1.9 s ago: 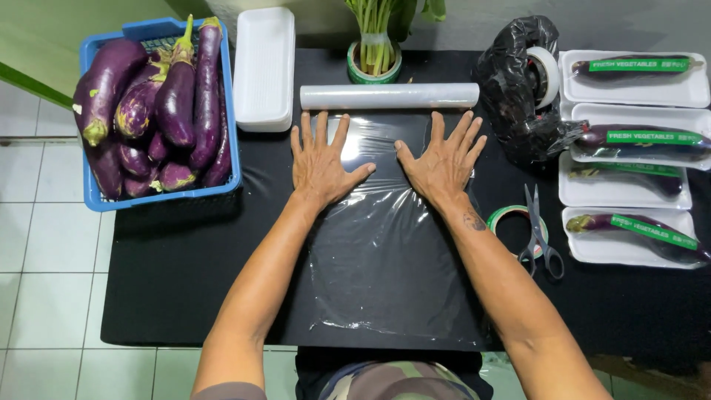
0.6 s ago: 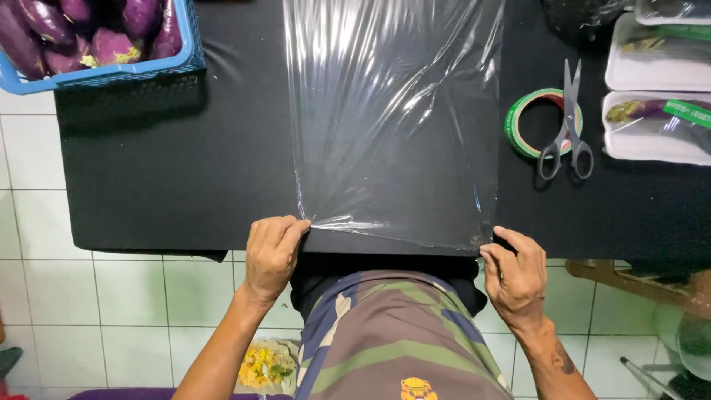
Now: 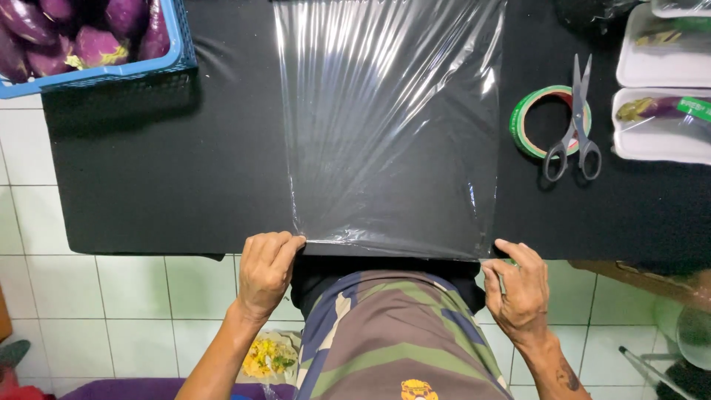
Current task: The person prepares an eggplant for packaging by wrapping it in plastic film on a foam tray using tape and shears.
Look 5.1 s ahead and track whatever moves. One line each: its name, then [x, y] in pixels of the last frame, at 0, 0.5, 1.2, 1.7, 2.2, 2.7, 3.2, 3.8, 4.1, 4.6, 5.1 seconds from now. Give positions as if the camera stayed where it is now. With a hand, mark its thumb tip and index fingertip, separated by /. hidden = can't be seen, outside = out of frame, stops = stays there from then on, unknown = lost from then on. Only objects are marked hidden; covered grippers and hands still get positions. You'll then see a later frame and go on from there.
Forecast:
sheet of clear plastic film: [391, 124] [390, 127] [392, 126] [392, 142] [388, 127] [388, 124] [394, 127] [394, 119] [392, 117] [394, 118] [392, 107]
left hand: [293, 240]/[300, 239] [297, 242]/[304, 242] [313, 253]/[306, 245] [392, 112]/[393, 63] [408, 121]/[392, 60] [407, 122]/[396, 58] [346, 6]/outside [349, 13]/outside [350, 11]/outside [352, 15]/outside [350, 194]/[326, 138]
right hand: [487, 268]/[489, 262] [502, 263]/[495, 256] [483, 285]/[494, 274] [339, 59]/[344, 23] [322, 0]/outside outside outside outside outside outside [435, 176]/[461, 122]

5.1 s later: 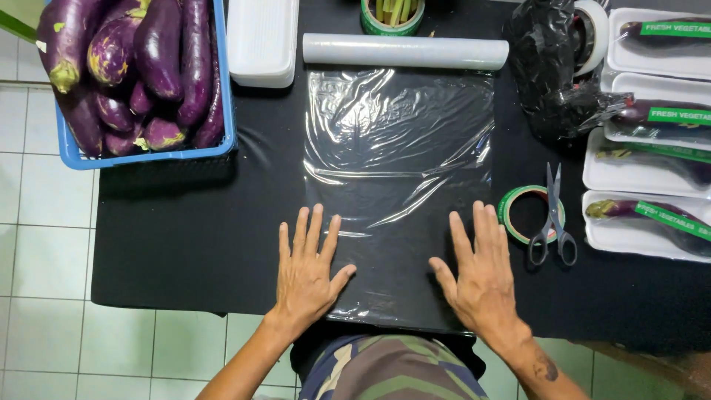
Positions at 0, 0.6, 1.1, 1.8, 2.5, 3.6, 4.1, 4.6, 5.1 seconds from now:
sheet of clear plastic film: [398, 198] [390, 209] [390, 209] [390, 209] [390, 209] [390, 209] [390, 209] [390, 209] [384, 203]
white foam tray: [262, 33] [262, 33] [262, 33] outside [401, 111] [380, 151] [365, 197] [248, 231] [213, 221]
short purple eggplant: [159, 53] [159, 53] [159, 53] [159, 53] [159, 53] [373, 146] [362, 196] [247, 234] [212, 221]
left hand: [356, 264]/[339, 216] [331, 268]/[308, 225] [291, 170]/[272, 138] [257, 52]/[275, 62] [321, 167]/[306, 138] [387, 168]/[367, 126] [342, 228]/[337, 187] [227, 261]/[229, 221] [234, 267]/[190, 196]
right hand: [433, 255]/[455, 212] [471, 267]/[501, 238] [497, 222]/[539, 191] [436, 213]/[438, 171] [401, 122]/[408, 128] [368, 174]/[367, 167] [385, 209]/[416, 156] [339, 255]/[339, 233] [308, 318]/[310, 310]

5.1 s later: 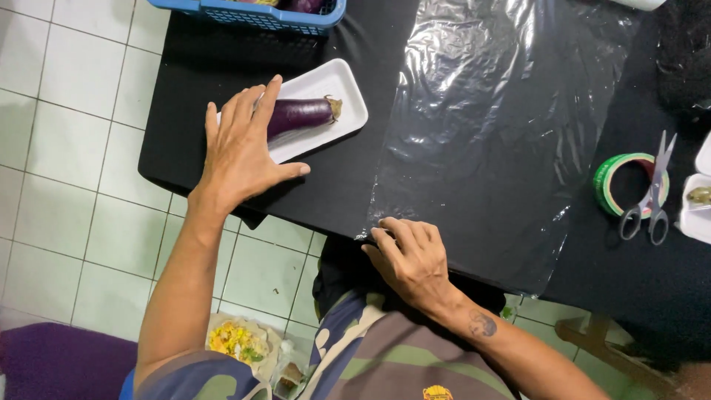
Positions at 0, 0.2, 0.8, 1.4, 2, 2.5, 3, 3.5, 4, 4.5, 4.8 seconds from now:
sheet of clear plastic film: [494, 133] [500, 132] [496, 137] [542, 121] [606, 130] [573, 132] [507, 136] [489, 146] [500, 148] [510, 153] [495, 151]
white foam tray: [294, 113] [297, 114] [301, 115] [330, 120] [473, 135] [503, 136] stops
short purple eggplant: [291, 114] [294, 116] [297, 117] [327, 119] [476, 137] [506, 135] stops
left hand: [303, 171]/[276, 78] [300, 163]/[281, 84] [302, 164]/[286, 85] [317, 166]/[321, 88] [440, 172]/[486, 103] [461, 186]/[519, 95] [386, 202]/[387, 210] [379, 199]/[380, 206] [385, 188]/[384, 196] [379, 185]/[380, 187] [375, 196]/[376, 200]
right hand: [368, 242]/[374, 233] [371, 233]/[376, 236] [367, 232]/[371, 233] [455, 240]/[456, 237] [447, 245]/[455, 244] [425, 241]/[425, 248] [395, 243]/[387, 244] [531, 279]/[542, 282] [575, 280]/[573, 288] [595, 298]/[593, 303] [554, 284]/[551, 287]

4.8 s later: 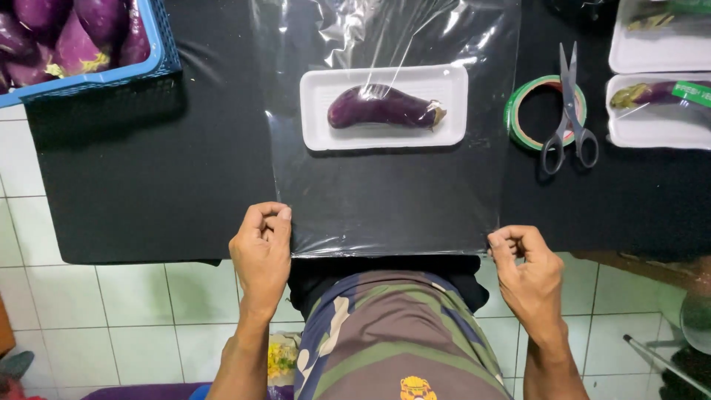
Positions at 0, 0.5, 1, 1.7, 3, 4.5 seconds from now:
sheet of clear plastic film: [389, 124] [384, 120] [384, 116] [381, 94] outside [385, 77]
white foam tray: [383, 108] [383, 108] [383, 108] [390, 108] [395, 14] [380, 140]
short purple eggplant: [382, 107] [382, 107] [382, 107] [384, 106] outside [378, 135]
left hand: [283, 212]/[287, 215] [288, 213]/[288, 216] [343, 173]/[322, 110] [340, 154]/[339, 67] [310, 29]/outside [407, 5]/outside
right hand: [496, 237]/[497, 240] [488, 243]/[491, 246] [469, 173]/[488, 121] [451, 146]/[437, 80] [475, 22]/[466, 2] [552, 161]/[589, 119]

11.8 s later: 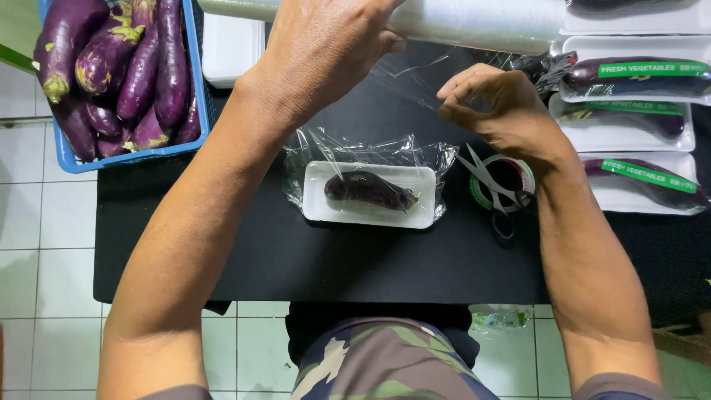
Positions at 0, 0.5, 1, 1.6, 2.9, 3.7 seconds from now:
roll of plastic film: hidden hidden [415, 38] [399, 26] [447, 24] [413, 45]
right hand: [439, 111]/[446, 113] [455, 116]/[464, 122] [532, 95]/[586, 7] [482, 72]/[488, 3] [472, 52]/outside [513, 89]/[521, 9]

